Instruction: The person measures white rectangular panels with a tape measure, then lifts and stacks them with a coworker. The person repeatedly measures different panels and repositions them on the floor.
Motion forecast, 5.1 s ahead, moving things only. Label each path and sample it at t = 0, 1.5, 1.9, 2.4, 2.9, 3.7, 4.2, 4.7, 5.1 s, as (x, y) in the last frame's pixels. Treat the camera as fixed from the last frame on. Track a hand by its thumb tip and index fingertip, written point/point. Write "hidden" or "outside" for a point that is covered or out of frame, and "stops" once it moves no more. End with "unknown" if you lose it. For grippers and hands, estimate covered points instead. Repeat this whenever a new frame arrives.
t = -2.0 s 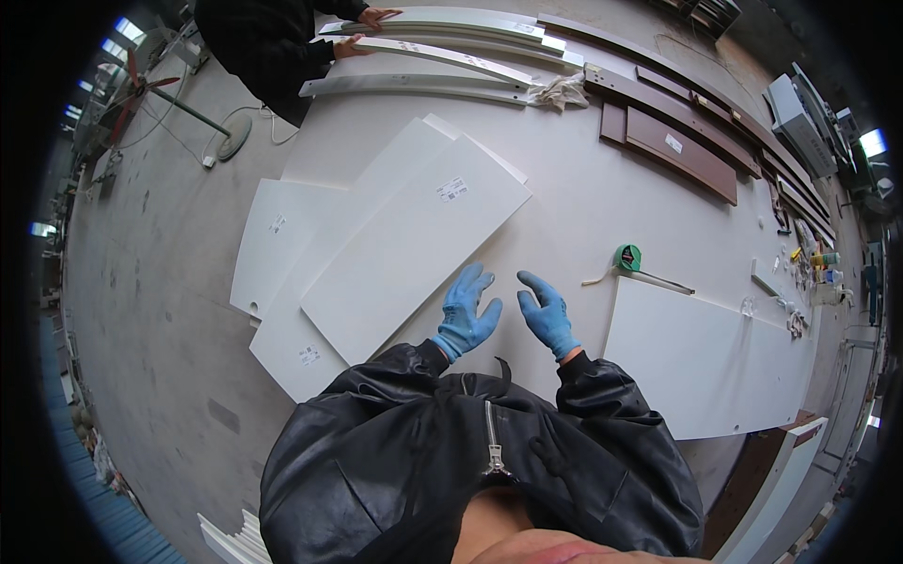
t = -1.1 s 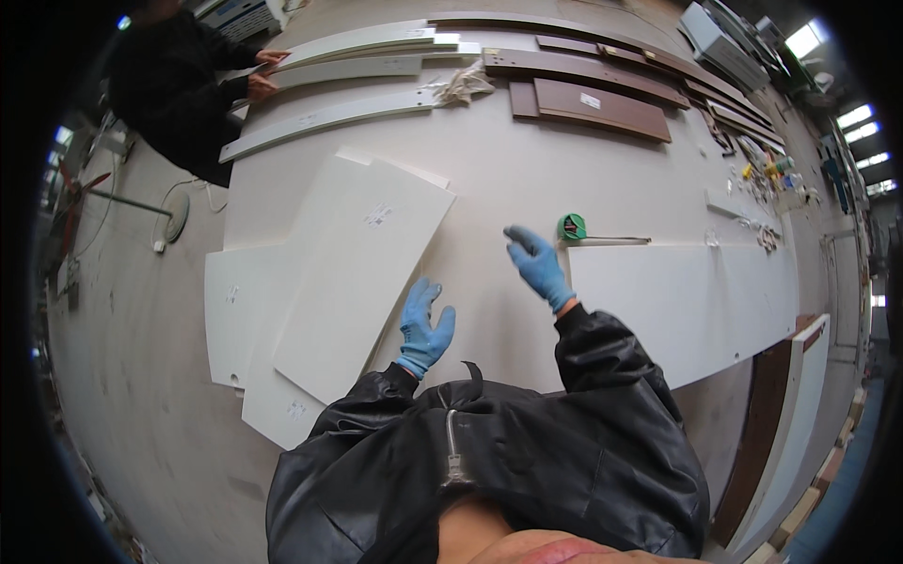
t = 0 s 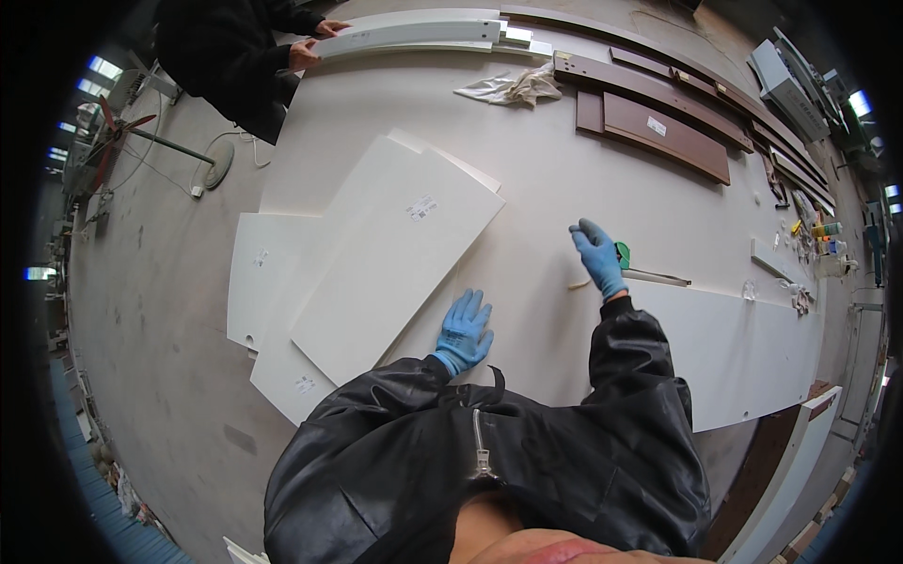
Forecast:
right hand: (576, 232)/(579, 221) (536, 284)/(537, 270) (536, 287)/(538, 272) (555, 288)/(557, 275) (598, 244)/(602, 235) (594, 249)/(600, 242) (571, 278)/(570, 269) (552, 297)/(554, 287) (551, 301)/(551, 292)

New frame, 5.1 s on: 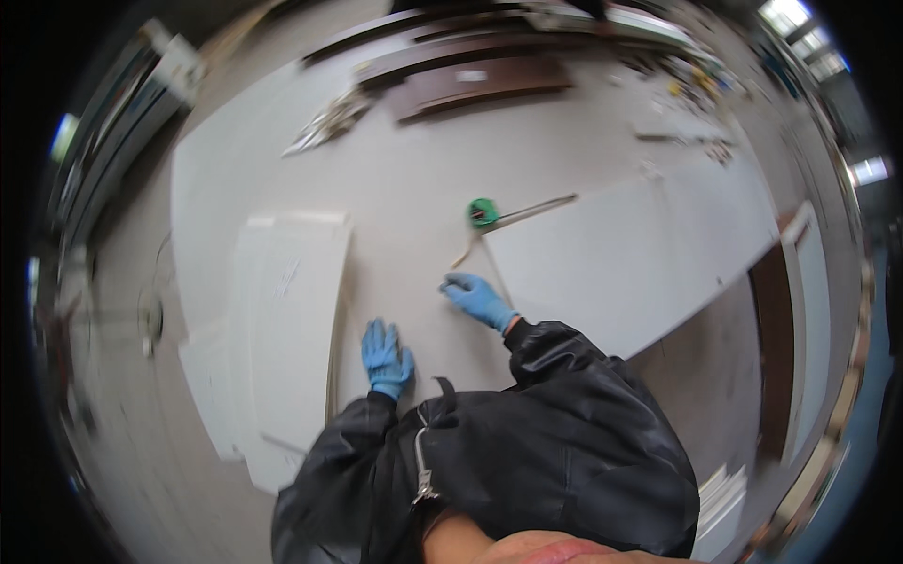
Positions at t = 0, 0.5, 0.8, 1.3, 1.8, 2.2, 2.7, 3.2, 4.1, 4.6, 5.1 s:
stack of white labeled panels: (293, 338) (293, 338) (315, 348) (319, 353) (311, 363) (303, 384) (290, 392) (295, 389) (195, 196) stops
beige rag: hidden hidden hidden hidden hidden hidden (307, 250) (303, 250) (375, 131) (432, 128) (386, 103)
left hand: (406, 350)/(393, 326) (327, 408)/(288, 408) (317, 491)/(324, 503) (321, 488)/(332, 484) (301, 494)/(315, 480) (256, 482)/(278, 492) (215, 440)/(230, 454) (228, 470)/(222, 474) (354, 450)/(358, 449) (366, 452)/(370, 452) (374, 461)/(379, 461)
right hand: (447, 287)/(448, 279) (414, 312)/(412, 303) (385, 292)/(387, 285) (330, 187)/(347, 178) (314, 200)/(338, 196) (360, 247)/(381, 252) (382, 320)/(400, 316) (313, 264)/(320, 245) (387, 115)/(394, 112) (432, 118)/(433, 117) (391, 121)/(402, 111)

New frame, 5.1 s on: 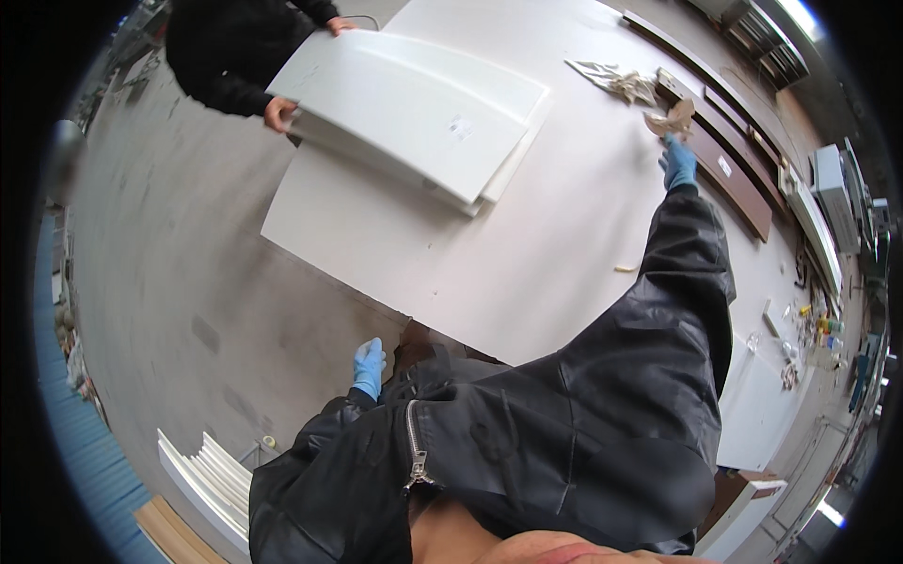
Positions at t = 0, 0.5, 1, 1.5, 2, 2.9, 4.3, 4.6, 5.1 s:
left hand: (377, 338)/(375, 341) (384, 339)/(385, 339) (356, 386)/(362, 394) (376, 471)/(388, 473) (400, 478)/(409, 478) (449, 540)/(457, 533) (427, 563)/(434, 560) outside/(429, 562) (438, 561)/(444, 559)
right hand: (665, 133)/(672, 135) (531, 204)/(540, 186) (440, 266)/(434, 248) (362, 366)/(351, 352) (358, 404)/(352, 396) (372, 499)/(369, 491) (378, 519)/(378, 510) (379, 515)/(382, 511) (380, 527)/(378, 517)

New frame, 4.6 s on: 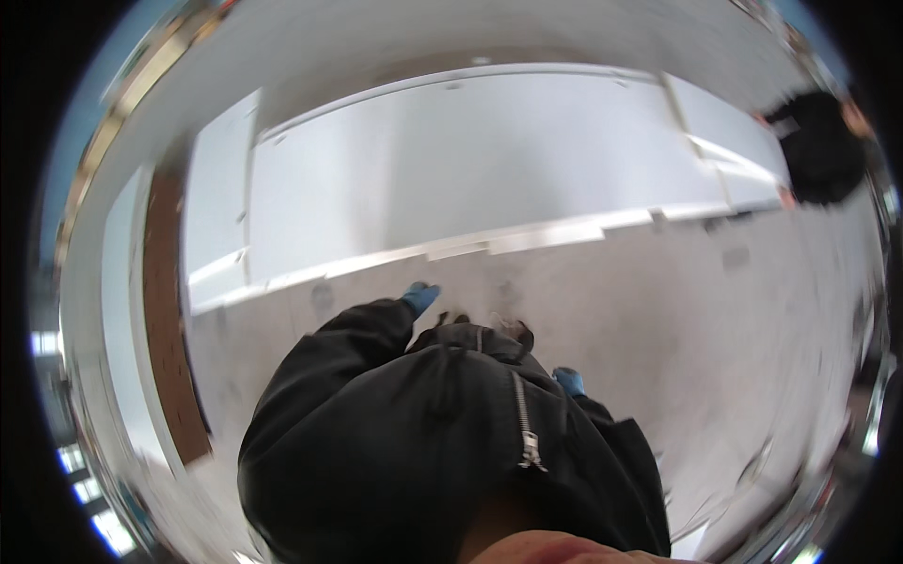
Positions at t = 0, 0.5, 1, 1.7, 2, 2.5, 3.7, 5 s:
left hand: (439, 287)/(431, 297) (420, 302)/(414, 310) (465, 280)/(457, 288) (479, 287)/(471, 290) (494, 298)/(487, 300) (466, 277)/(466, 281) (512, 303)/(499, 305) outside/(529, 559)
right hand: (555, 367)/(553, 372) (545, 353)/(549, 352) (551, 384)/(549, 388) (511, 406)/(508, 410) (515, 424)/(511, 424) (516, 426)/(514, 428) (507, 435)/(507, 434) (382, 536)/(380, 529)

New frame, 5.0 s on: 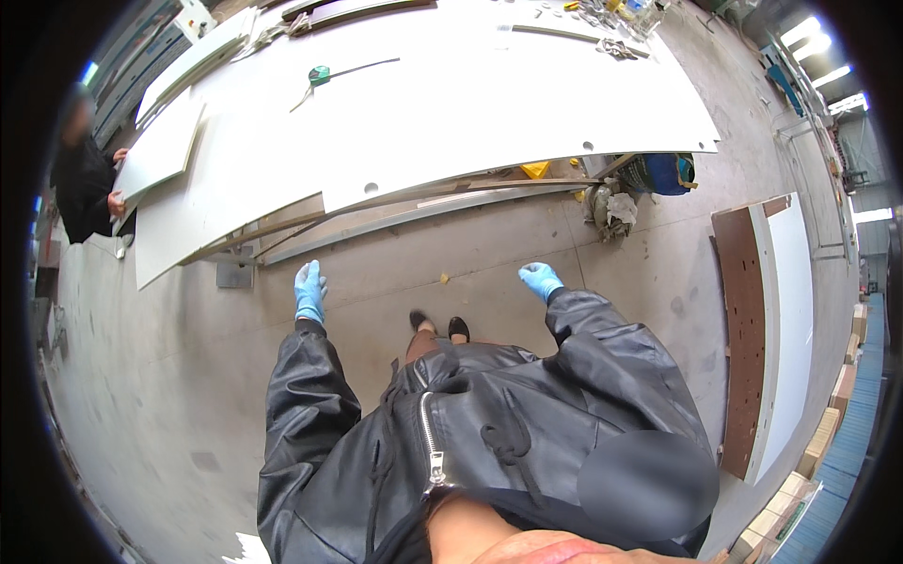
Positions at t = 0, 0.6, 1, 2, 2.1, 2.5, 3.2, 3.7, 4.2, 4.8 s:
white panel with round holes: (515, 120) (509, 115) (517, 114) (565, 110) (567, 111) (573, 103) (582, 90) (563, 89) (553, 82) (545, 80)
left hand: (313, 261)/(312, 265) (340, 197)/(334, 201) (356, 219)/(347, 217) (391, 212)/(379, 208) (396, 212)/(385, 208) (433, 187)/(418, 190) (460, 170)/(439, 182) (472, 158)/(446, 177) (463, 169)/(450, 184) (402, 193)/(399, 204)
right hand: (518, 271)/(521, 272) (550, 159)/(543, 172) (563, 172)/(557, 181) (597, 184)/(589, 189) (599, 186)/(591, 190) (620, 177)/(611, 182) (634, 164)/(626, 171) (641, 159)/(630, 165) (609, 142)/(616, 153) (512, 106)/(521, 116)

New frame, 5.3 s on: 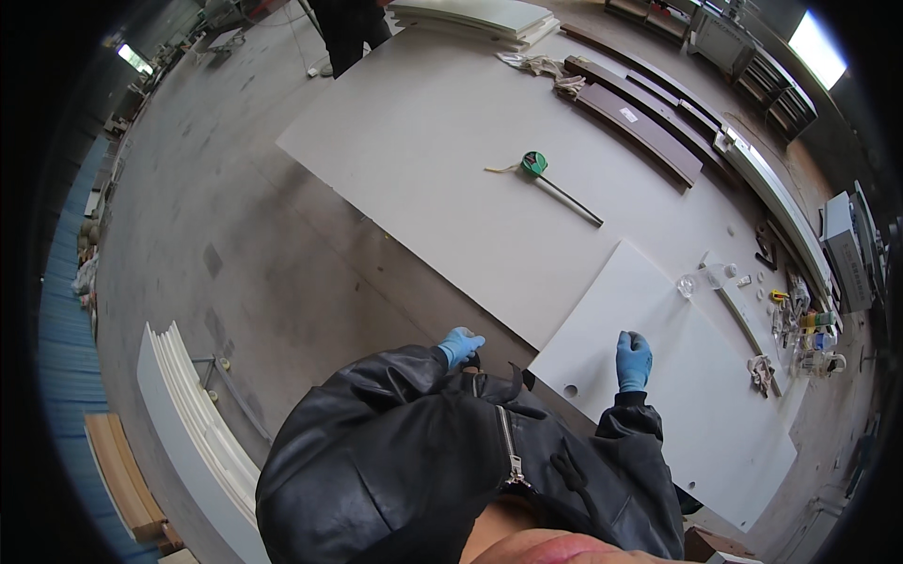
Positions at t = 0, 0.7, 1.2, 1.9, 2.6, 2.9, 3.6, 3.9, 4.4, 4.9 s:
green tape measure: (533, 164) (533, 164) (534, 163) (650, 186) hidden hidden hidden hidden hidden hidden
long white panel: (183, 451) (183, 451) (183, 451) (183, 451) (183, 451) (183, 451) (183, 451) (258, 545) (257, 547) (235, 528)
left hand: (484, 339)/(477, 339) (392, 427)/(393, 434) (425, 460)/(428, 470) (459, 437)/(454, 442) (429, 490)/(434, 492) (393, 533)/(401, 533) outside outside outside outside
right hand: (625, 334)/(627, 337) (565, 279)/(570, 278) (570, 206)/(582, 195) (640, 183)/(645, 173) (498, 254)/(516, 230) (426, 347)/(437, 322) (328, 532)/(331, 525) outside outside outside

